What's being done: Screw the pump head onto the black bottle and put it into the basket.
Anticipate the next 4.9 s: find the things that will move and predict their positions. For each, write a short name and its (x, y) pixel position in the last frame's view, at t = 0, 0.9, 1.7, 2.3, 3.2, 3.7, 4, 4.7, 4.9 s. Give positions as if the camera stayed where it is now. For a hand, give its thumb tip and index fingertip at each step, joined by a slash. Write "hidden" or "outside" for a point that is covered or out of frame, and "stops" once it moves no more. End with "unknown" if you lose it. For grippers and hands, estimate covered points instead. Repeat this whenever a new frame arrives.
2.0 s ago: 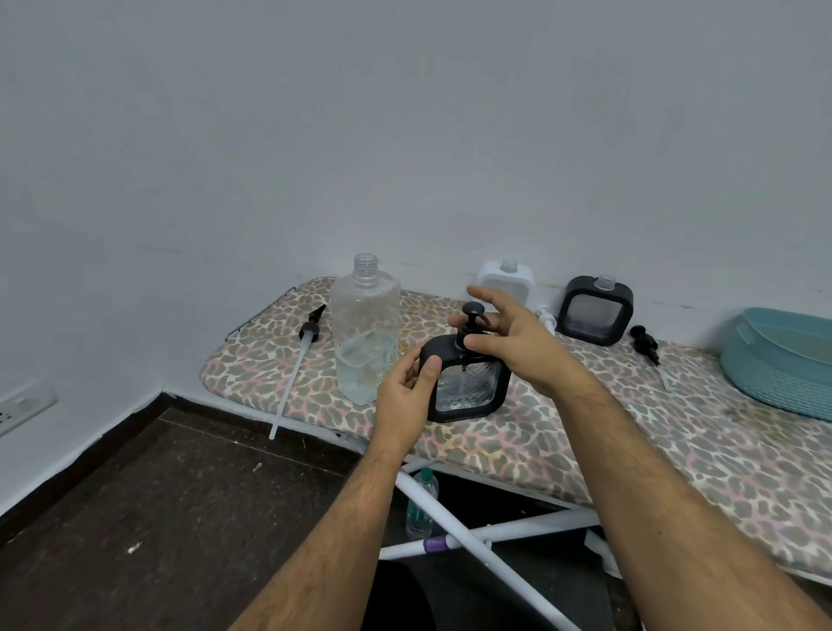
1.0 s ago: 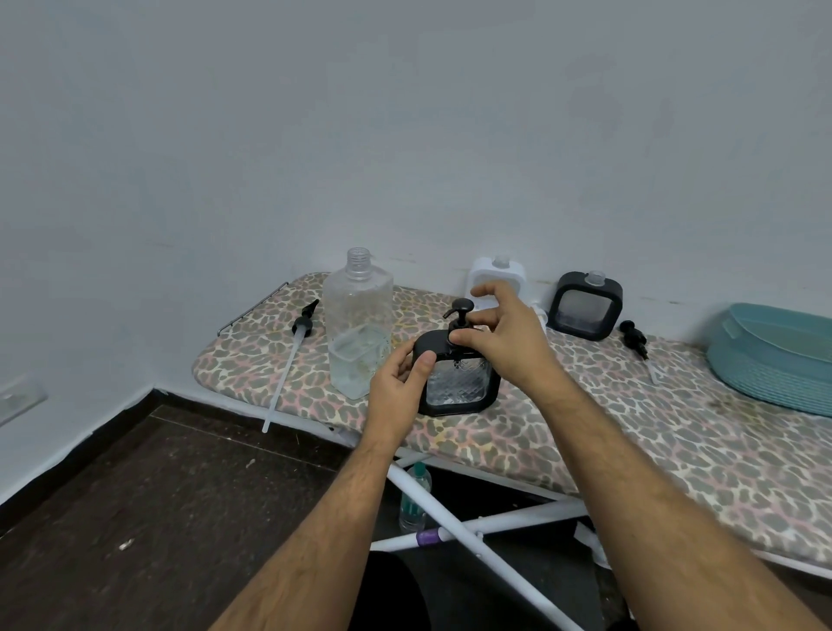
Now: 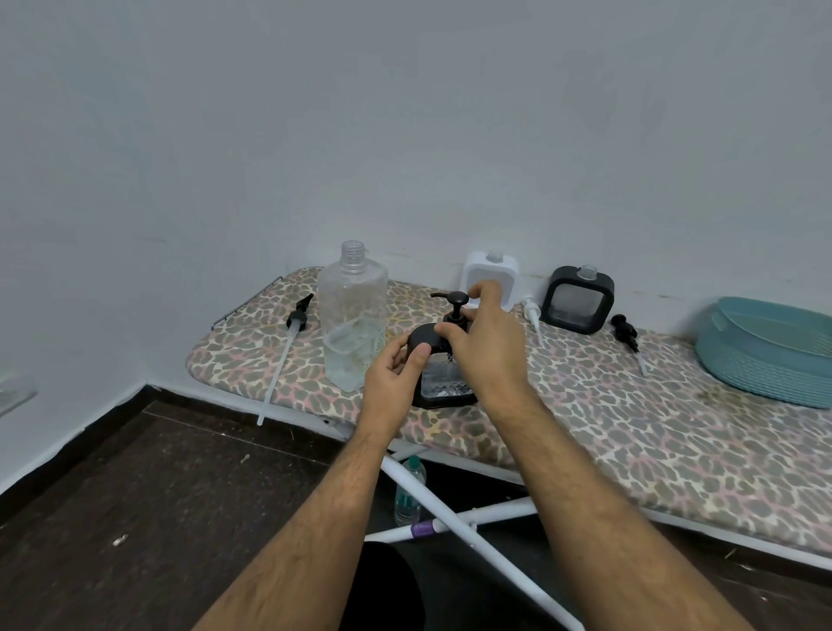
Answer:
black square dispenser bottle: (441, 370) (442, 369) (454, 366) (594, 362) (824, 316) (801, 346) (787, 357) (792, 357) (797, 355)
black pump head: (455, 310) (453, 308) (465, 311) (644, 303) outside outside outside outside outside
left hand: (428, 344)/(426, 333) (428, 346)/(422, 335) (436, 338)/(432, 338) (591, 314)/(614, 327) (831, 253)/outside outside/(822, 316) (825, 319)/(809, 333) outside/(801, 321) outside/(811, 300)
right hand: (439, 320)/(469, 296) (438, 324)/(471, 297) (490, 365)/(488, 332) (655, 368)/(660, 336) outside outside (815, 350)/outside (820, 353)/outside outside

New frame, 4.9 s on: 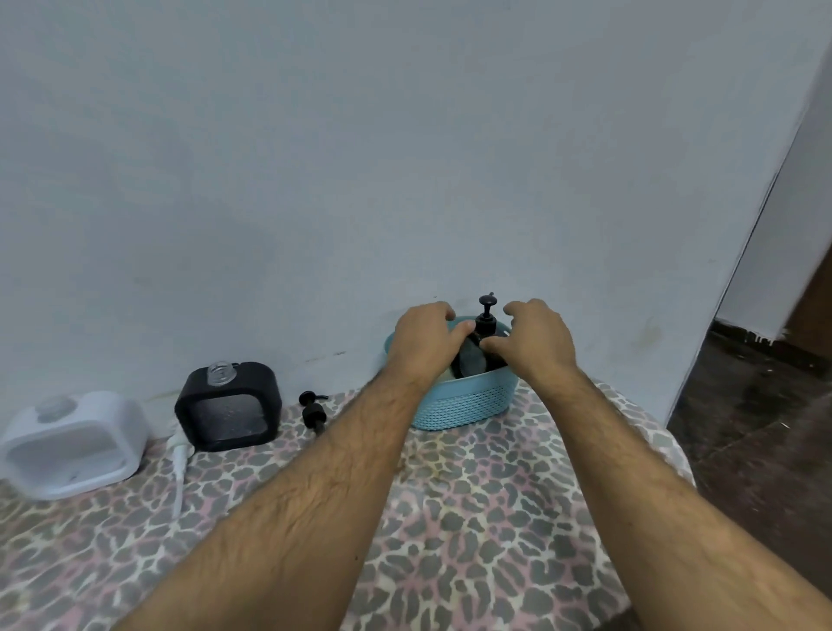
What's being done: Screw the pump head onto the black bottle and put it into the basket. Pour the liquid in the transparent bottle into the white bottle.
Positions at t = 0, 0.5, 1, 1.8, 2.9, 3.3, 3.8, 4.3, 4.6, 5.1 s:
black square dispenser bottle: (477, 354) (481, 337) stops
white square dispenser bottle: (73, 446) (73, 446) (73, 446) (86, 440) (51, 596) outside outside (58, 628) (56, 630) (76, 616)
left hand: (469, 317)/(450, 316) (251, 465)/(235, 432) outside (26, 451)/(1, 438) outside outside outside outside unknown
right hand: (480, 340)/(505, 319) (312, 434)/(333, 417) outside/(97, 594) (106, 437)/(126, 389) outside/(73, 561) outside outside/(65, 612) outside/(81, 584) outside/(85, 575) outside/(107, 586)

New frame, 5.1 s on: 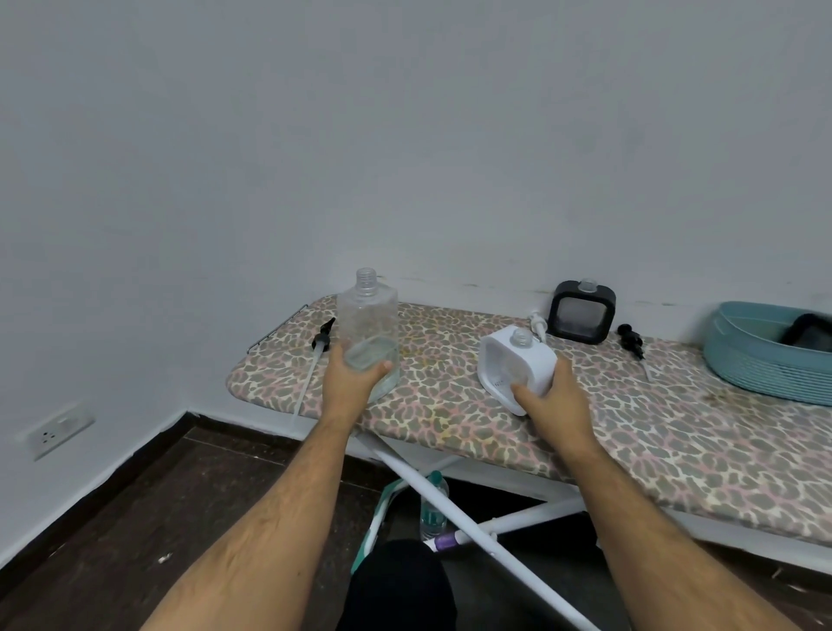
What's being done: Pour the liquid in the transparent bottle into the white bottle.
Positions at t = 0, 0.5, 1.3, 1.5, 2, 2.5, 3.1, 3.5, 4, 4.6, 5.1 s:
large transparent bottle: (368, 334) (408, 332) (446, 337) (451, 335) (451, 336) (453, 333) (453, 328) stops
left hand: (392, 363)/(358, 338) (417, 361)/(388, 330) (429, 353)/(423, 323) (433, 355)/(426, 323) (421, 355)/(428, 321) (416, 349)/(428, 316) (410, 352)/(429, 312) (405, 345)/(430, 308) stops

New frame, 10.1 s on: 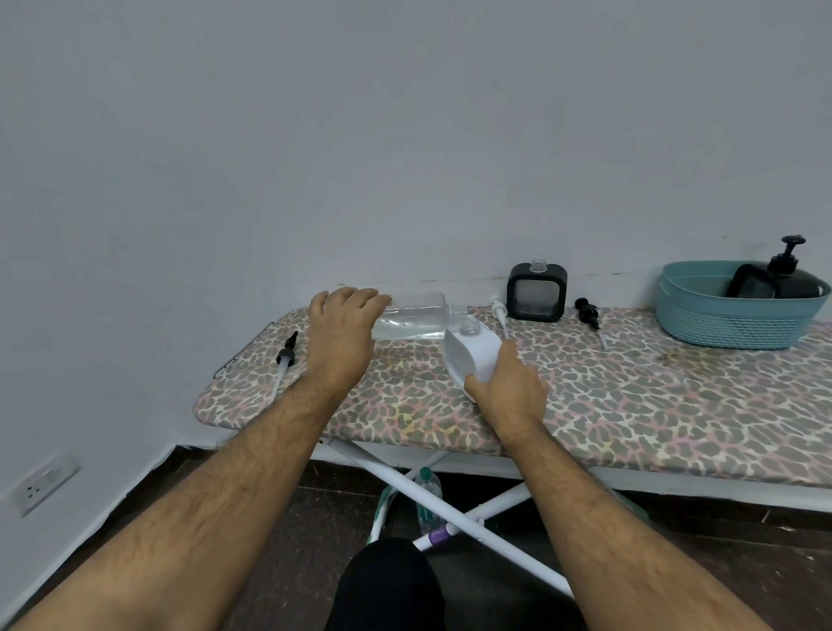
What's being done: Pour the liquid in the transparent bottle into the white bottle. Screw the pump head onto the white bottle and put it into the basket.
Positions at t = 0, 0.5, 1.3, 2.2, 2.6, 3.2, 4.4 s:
white square dispenser bottle: (472, 355) (471, 354) (471, 354) (471, 357) (468, 360) (441, 353) (439, 352)
large transparent bottle: (407, 316) (406, 319) (359, 322) (331, 335) stops
left hand: (354, 337)/(381, 301) (359, 341)/(381, 302) (368, 349)/(342, 326) (346, 353)/(310, 340) (430, 368)/(413, 341) (436, 362)/(414, 334) (439, 367)/(419, 338)
right hand: (469, 375)/(501, 351) (470, 375)/(502, 352) (471, 376)/(501, 350) (470, 377)/(499, 350) (480, 382)/(490, 340) (502, 367)/(495, 340) (499, 313)/(492, 316)

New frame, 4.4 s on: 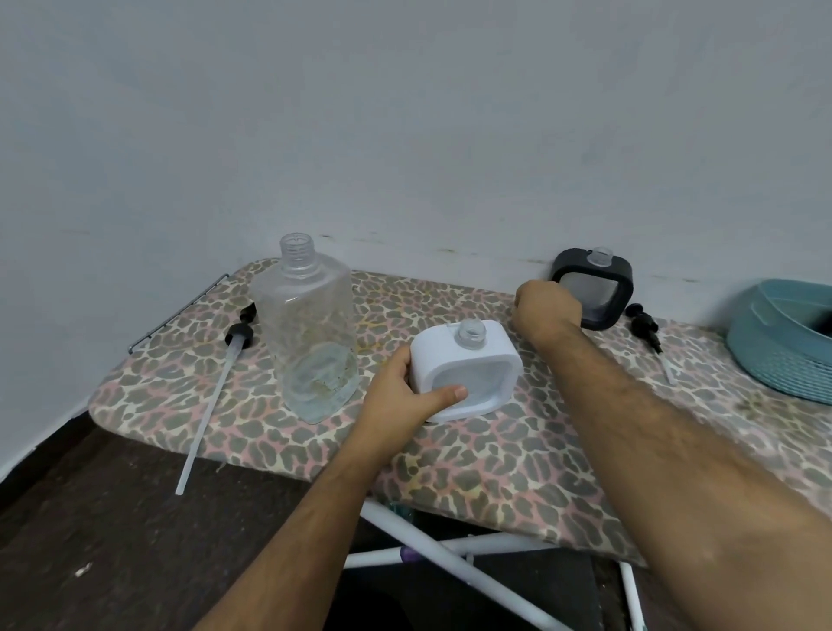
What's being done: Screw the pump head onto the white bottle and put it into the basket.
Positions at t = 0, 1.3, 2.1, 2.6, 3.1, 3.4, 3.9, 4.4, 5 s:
white square dispenser bottle: (465, 371) (472, 378) stops
white pump head: hidden (541, 225) (480, 314) stops
left hand: (463, 391)/(439, 344) (471, 401)/(447, 349) (476, 399)/(446, 347) (448, 367)/(432, 339) stops
right hand: (535, 311)/(524, 312) (536, 233)/(575, 206) (472, 336)/(504, 291) (460, 344)/(502, 254) (463, 331)/(523, 238) (465, 334)/(512, 246) (477, 336)/(501, 254) (472, 339)/(499, 254) (459, 343)/(492, 258)

